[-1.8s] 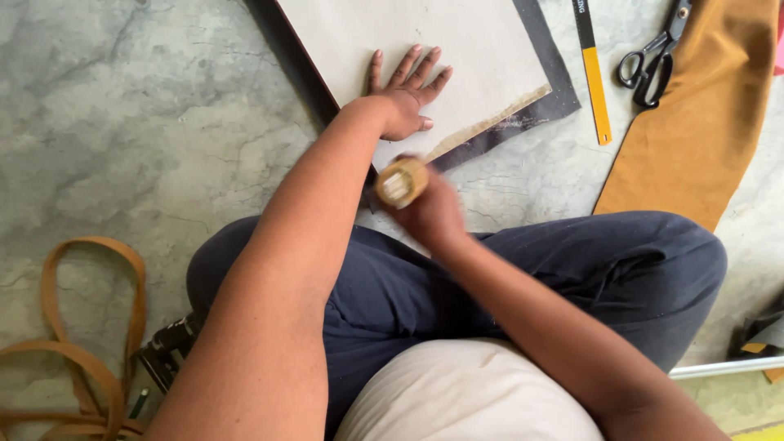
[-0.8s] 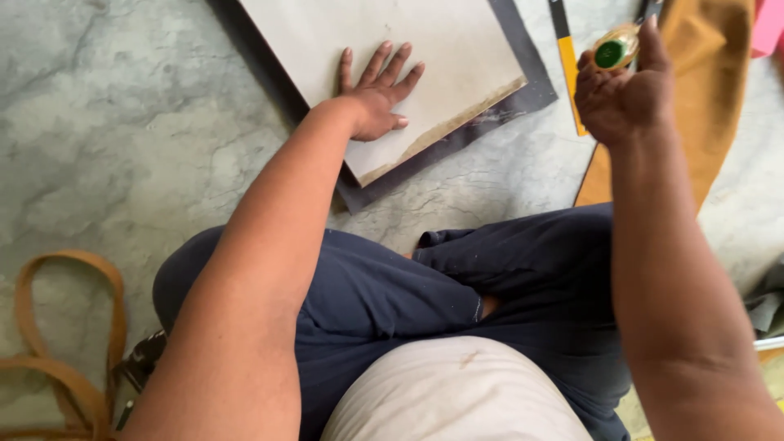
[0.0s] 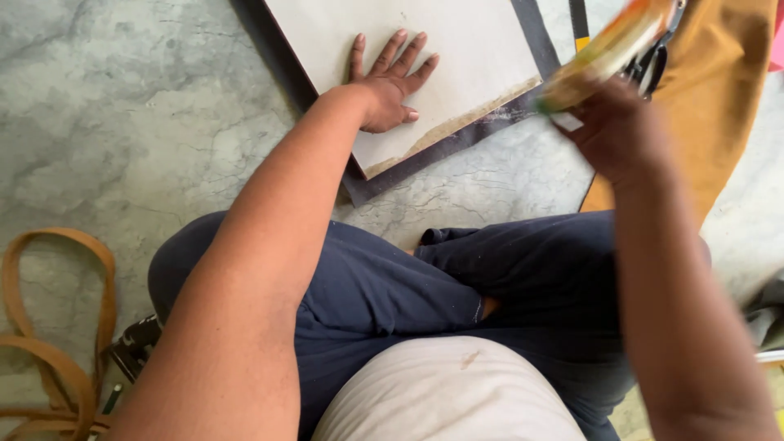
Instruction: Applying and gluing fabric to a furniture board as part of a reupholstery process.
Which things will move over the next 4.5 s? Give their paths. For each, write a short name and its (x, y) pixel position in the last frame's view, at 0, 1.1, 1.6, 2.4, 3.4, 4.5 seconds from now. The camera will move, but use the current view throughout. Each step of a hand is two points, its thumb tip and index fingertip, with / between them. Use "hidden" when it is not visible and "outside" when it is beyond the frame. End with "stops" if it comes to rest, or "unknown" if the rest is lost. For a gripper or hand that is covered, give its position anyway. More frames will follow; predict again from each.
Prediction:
yellow glue bottle with green cap: (605, 54) (449, 127) (664, 48) (532, 104) outside outside
right hand: (598, 69)/(578, 64) (432, 149)/(442, 129) (605, 57)/(651, 43) (504, 124)/(522, 112) outside/(656, 3) outside/(690, 25)

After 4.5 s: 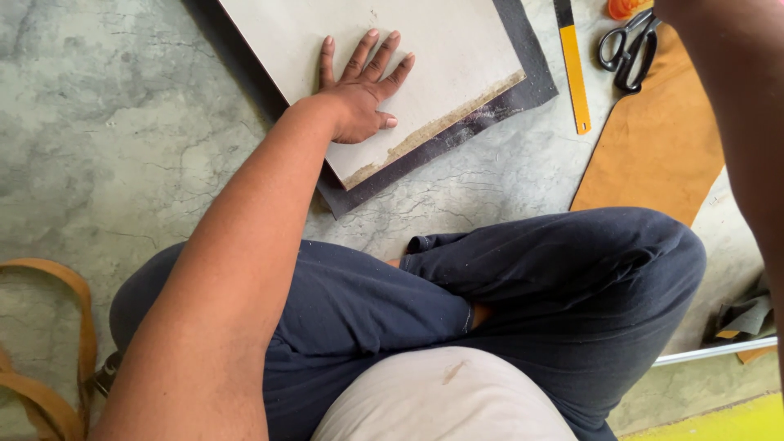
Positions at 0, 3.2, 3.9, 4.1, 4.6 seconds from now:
left hand: (392, 118)/(412, 58) (390, 121)/(408, 60) (392, 122)/(402, 51) (395, 122)/(405, 54) (396, 112)/(408, 40)

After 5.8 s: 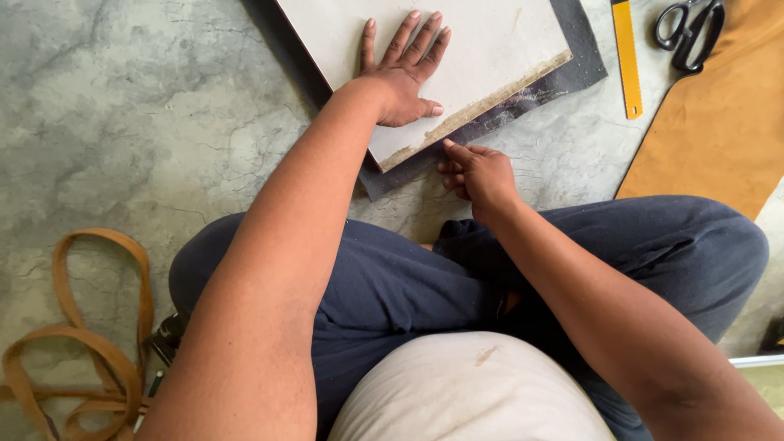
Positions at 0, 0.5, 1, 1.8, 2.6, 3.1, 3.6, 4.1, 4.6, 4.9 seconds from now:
tan upholstery fabric with dark grey backing: (492, 120) (503, 117) (496, 108) (480, 105) (471, 107) (462, 110) (431, 133) (414, 130) (429, 124) (439, 124)
right hand: (446, 143)/(445, 156) (432, 156)/(434, 171) (432, 159)/(435, 171) (427, 130)/(423, 152) (441, 142)/(441, 127) (421, 136)/(458, 132) (398, 166)/(428, 180) (381, 178)/(389, 183) (375, 171)/(386, 180) (368, 176)/(382, 178)

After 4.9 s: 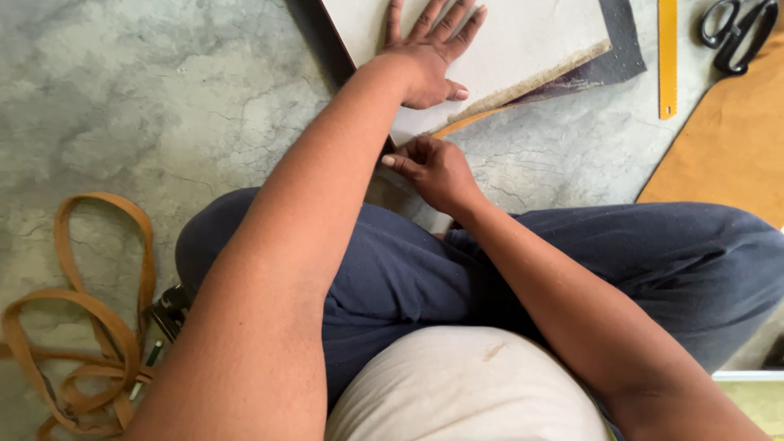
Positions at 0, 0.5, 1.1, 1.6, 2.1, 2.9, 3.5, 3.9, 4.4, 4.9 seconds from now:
left hand: (463, 90)/(484, 12) (461, 94)/(482, 14) (461, 94)/(480, 14) (459, 99)/(478, 19) (459, 99)/(476, 19) (437, 143)/(469, 37) (425, 147)/(470, 36) (419, 130)/(469, 35) (423, 135)/(468, 36) (426, 140)/(465, 34)
right hand: (389, 159)/(402, 164) (408, 164)/(410, 167) (405, 148)/(433, 152) (402, 149)/(434, 157) (399, 150)/(435, 157) (402, 152)/(439, 156) (400, 148)/(438, 150) (400, 147)/(439, 149) (434, 141)/(468, 151) (443, 122)/(468, 139)

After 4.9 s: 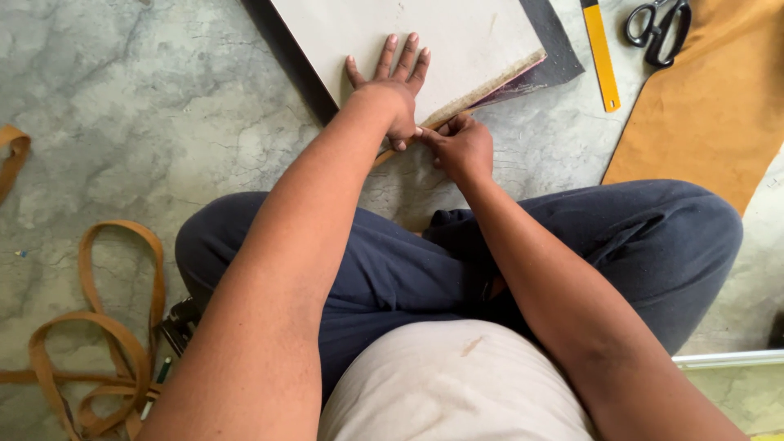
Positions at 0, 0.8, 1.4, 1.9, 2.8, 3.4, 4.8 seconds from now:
tan upholstery fabric with dark grey backing: (483, 102) (480, 93) (479, 95) (472, 92) (488, 79) (493, 77) (470, 90)
left hand: (403, 148)/(428, 49) (387, 132)/(430, 45) (384, 131)/(431, 47) (388, 134)/(431, 46) stops
right hand: (416, 131)/(442, 144) (509, 85)/(506, 111) (497, 86)/(496, 101) (493, 68)/(492, 82) (491, 127)/(503, 70) (508, 109)/(531, 47) (449, 121)/(451, 86)

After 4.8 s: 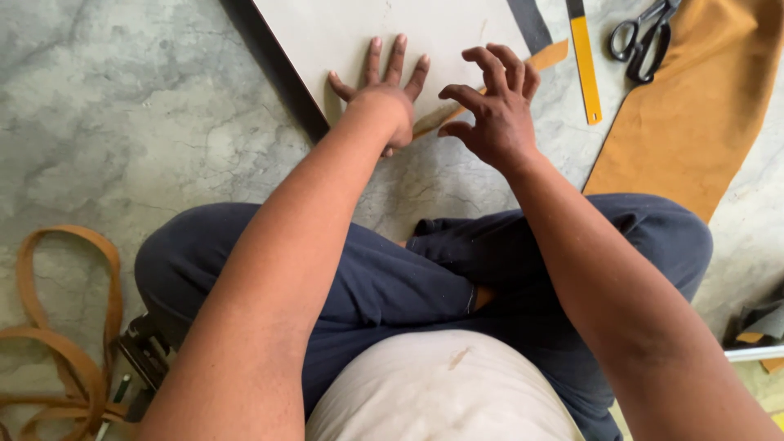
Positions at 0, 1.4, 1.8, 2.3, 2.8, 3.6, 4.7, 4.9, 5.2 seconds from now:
left hand: (380, 144)/(428, 57) (415, 154)/(428, 57) (424, 129)/(424, 58) (425, 129)/(424, 60) (425, 131)/(423, 61) (425, 133)/(424, 66) (420, 113)/(424, 68) stops
right hand: (440, 138)/(444, 103) (430, 124)/(464, 54) (427, 121)/(472, 48) (447, 96)/(511, 26) (458, 109)/(527, 44) (458, 151)/(487, 89) (411, 208)/(420, 140) (398, 217)/(409, 148) (392, 230)/(369, 182)

